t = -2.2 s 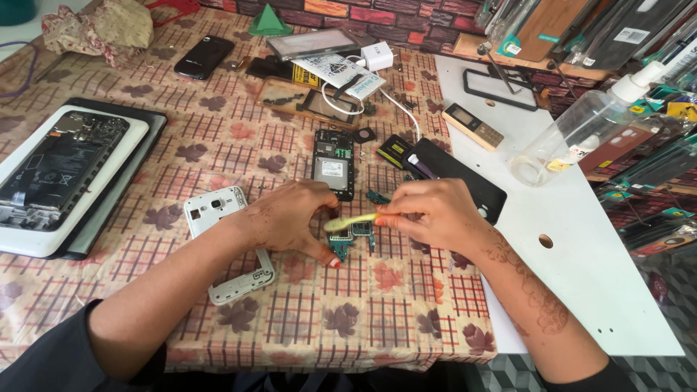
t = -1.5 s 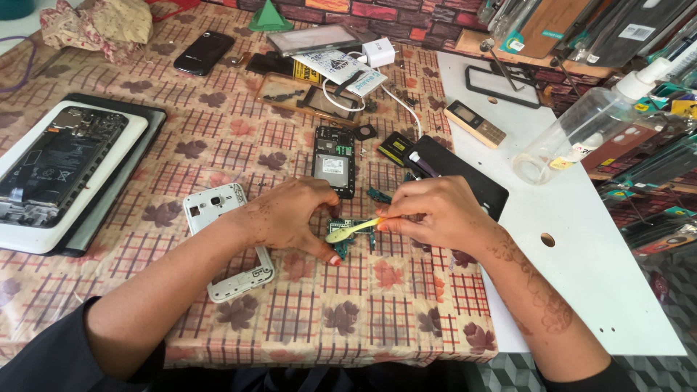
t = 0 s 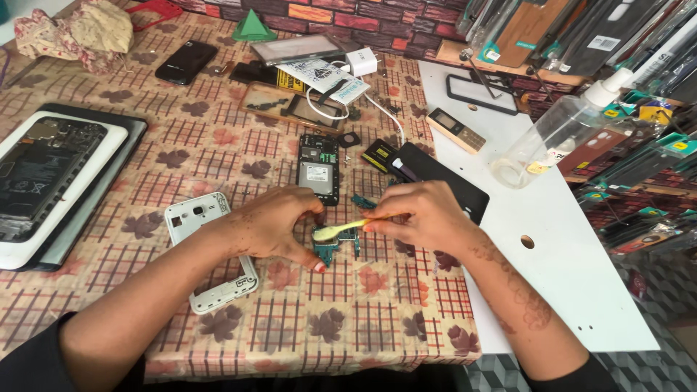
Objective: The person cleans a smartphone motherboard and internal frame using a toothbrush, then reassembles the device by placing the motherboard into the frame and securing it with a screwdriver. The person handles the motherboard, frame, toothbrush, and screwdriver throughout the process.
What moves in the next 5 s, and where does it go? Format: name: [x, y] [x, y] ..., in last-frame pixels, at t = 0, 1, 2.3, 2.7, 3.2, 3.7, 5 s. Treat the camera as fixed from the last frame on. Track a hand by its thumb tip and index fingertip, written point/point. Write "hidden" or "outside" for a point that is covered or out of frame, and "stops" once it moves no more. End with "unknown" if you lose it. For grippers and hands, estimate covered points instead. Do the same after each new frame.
yellow toothbrush: [362, 223] [384, 212] [348, 230] [351, 248] [366, 218] [436, 141] [401, 220]
teal motherboard with metal shields: [333, 241] [331, 240] [322, 242] [323, 239] [320, 241] [318, 232] hidden
thin L-shaped teal circuit board: [365, 203] [365, 203] [365, 203] [365, 203] [365, 203] [365, 203] [352, 249]
left hand: [317, 274]/[314, 220] [316, 273]/[314, 220] [311, 230]/[307, 217] [315, 235]/[306, 221] [311, 233]/[305, 218] [313, 251]/[316, 225] [327, 267]/[330, 241]
right hand: [371, 231]/[368, 218] [393, 223]/[391, 211] [355, 236]/[358, 226] [359, 256]/[357, 244] [379, 226]/[378, 216] [442, 157]/[445, 144] [405, 221]/[396, 217]

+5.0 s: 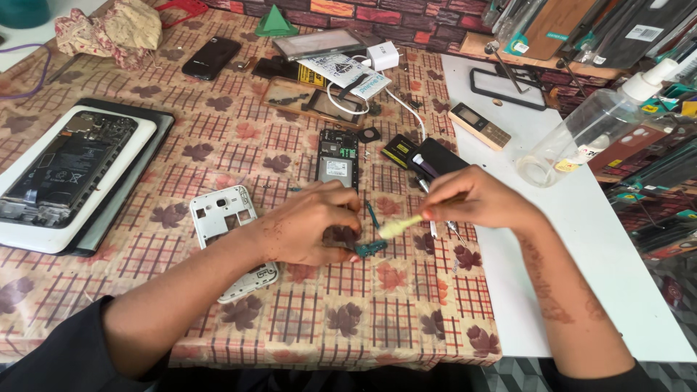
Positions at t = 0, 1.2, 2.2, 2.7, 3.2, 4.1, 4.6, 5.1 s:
yellow toothbrush: [423, 217] [395, 236] [384, 230] [387, 225] [418, 223] [433, 161] [416, 208] [384, 217]
thin L-shaped teal circuit board: [374, 245] [374, 240] [373, 245] [373, 247] [370, 247] [368, 249] [364, 230] [369, 233]
left hand: [347, 262]/[350, 237] [342, 260]/[346, 238] [352, 238]/[369, 218] [365, 220]/[367, 229] [360, 250]/[372, 234] [354, 258]/[354, 233] [334, 230]/[338, 211] [328, 231]/[331, 211]
right hand: [427, 218]/[418, 213] [404, 240]/[405, 231] [392, 236]/[393, 224] [400, 230]/[399, 216] [427, 228]/[428, 218] [439, 163]/[449, 157] [422, 214]/[419, 205] [391, 221]/[395, 211]

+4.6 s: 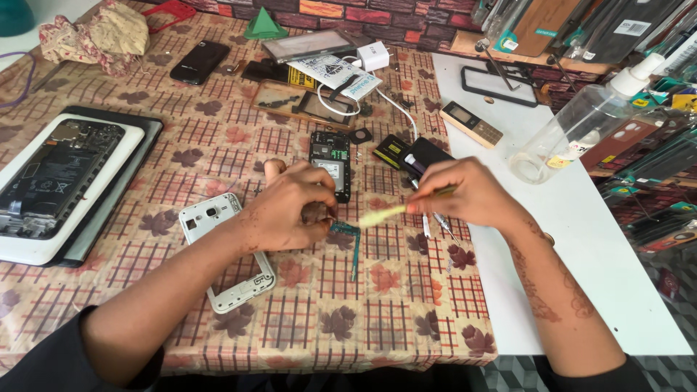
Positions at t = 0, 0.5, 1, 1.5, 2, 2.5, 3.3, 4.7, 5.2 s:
yellow toothbrush: [406, 207] [374, 217] [388, 216] [393, 210] [394, 214] [394, 206] [404, 212] [362, 235] [415, 189]
thin L-shaped teal circuit board: [353, 231] [358, 233] [364, 234] [359, 230] [364, 234] [361, 231] [361, 233] [270, 140] [294, 201]
black phone internal frame: [330, 166] [330, 166] [330, 166] [330, 166] [330, 166] [330, 166] [330, 166] [330, 169] [359, 223]
left hand: [325, 231]/[328, 212] [319, 232]/[322, 212] [321, 234]/[325, 220] [351, 267]/[350, 266] [348, 288]/[343, 276] [350, 287]/[344, 277] [335, 228]/[338, 225] [245, 143]/[244, 137] [312, 218]/[296, 198]
right hand: [412, 212]/[409, 203] [381, 221]/[385, 211] [395, 223]/[399, 211] [402, 214]/[404, 205] [404, 220]/[407, 211] [404, 211]/[409, 202] [413, 219]/[414, 207] [378, 220]/[343, 203] [396, 185]/[383, 178]

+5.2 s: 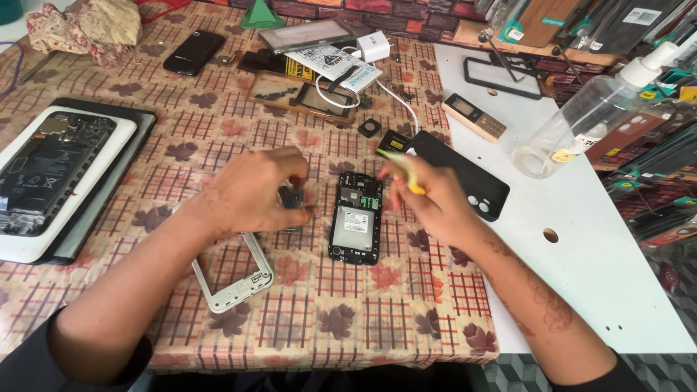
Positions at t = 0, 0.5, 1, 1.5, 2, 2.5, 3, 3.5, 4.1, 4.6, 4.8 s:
yellow toothbrush: [414, 183] [396, 169] [460, 137] [387, 181] [381, 167] [381, 175] [377, 180] [376, 156] [386, 153] [401, 153] [415, 155]
black phone internal frame: [356, 218] [359, 217] [359, 204] [343, 195] [345, 195] [346, 195] [345, 194] [343, 190] stops
left hand: [308, 212]/[291, 191] [338, 264]/[342, 170] [346, 236]/[340, 139] [333, 214]/[331, 142] [335, 215]/[332, 135] [334, 215]/[332, 136] [335, 215]/[332, 136] [334, 210]/[330, 135] stops
right hand: [395, 178]/[381, 171] [392, 183]/[386, 169] [440, 139]/[410, 144] [402, 185]/[392, 172] [393, 174]/[386, 162] [391, 182]/[384, 169] [387, 187]/[383, 177] [387, 165]/[388, 146] [395, 163]/[398, 149] [412, 161]/[415, 151] [426, 163]/[429, 152]

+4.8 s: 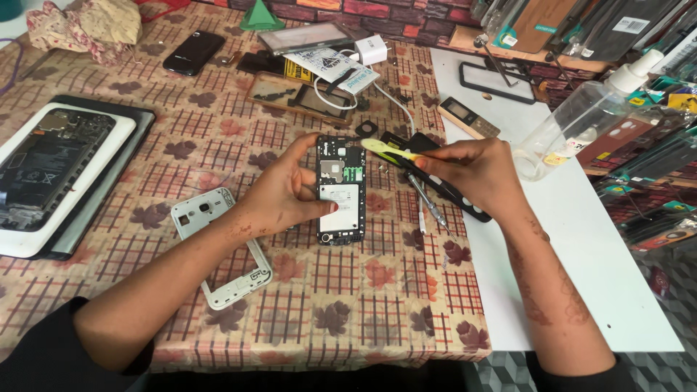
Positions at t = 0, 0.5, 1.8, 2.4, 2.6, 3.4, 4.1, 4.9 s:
yellow toothbrush: [413, 157] [376, 157] [401, 152] [370, 153] [370, 163] [373, 168] [380, 165] [415, 170]
right hand: [424, 165]/[426, 154] [388, 167]/[387, 148] [406, 158]/[403, 142] [380, 163]/[378, 146] [379, 170]/[374, 154] [383, 173]/[379, 166] [391, 165]/[395, 162] [416, 171]/[418, 160]

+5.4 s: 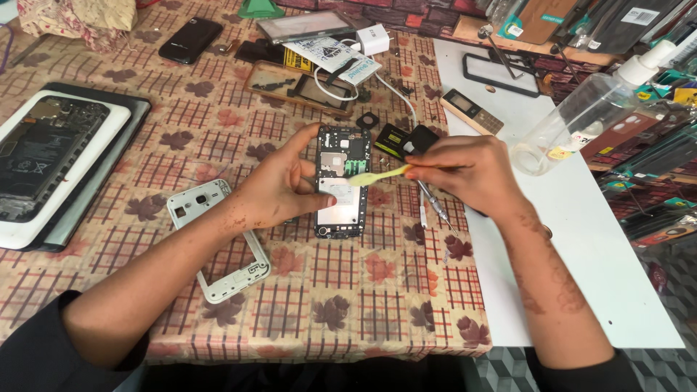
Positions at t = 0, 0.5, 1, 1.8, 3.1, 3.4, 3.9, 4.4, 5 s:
yellow toothbrush: [404, 170] [408, 168] [418, 159] [416, 140] [401, 148] [389, 151] [406, 167] [400, 182] [395, 192]
black phone internal frame: [342, 182] [343, 182] [343, 183] [345, 183] [345, 182] [343, 183] [341, 184] [331, 179] [327, 178]
left hand: [330, 202]/[328, 125] [332, 203]/[332, 125] [331, 202]/[332, 125] [332, 203]/[333, 125] [330, 203]/[330, 124] [330, 203]/[331, 125] [327, 202]/[327, 126] [321, 195]/[317, 128] [318, 195]/[312, 131]
right hand: [411, 174]/[410, 158] [419, 170]/[419, 155] [425, 159]/[425, 150] [423, 142]/[426, 131] [414, 149]/[418, 137] [400, 155]/[408, 145] [410, 167]/[411, 159] [408, 185]/[407, 174] [403, 193]/[400, 188]

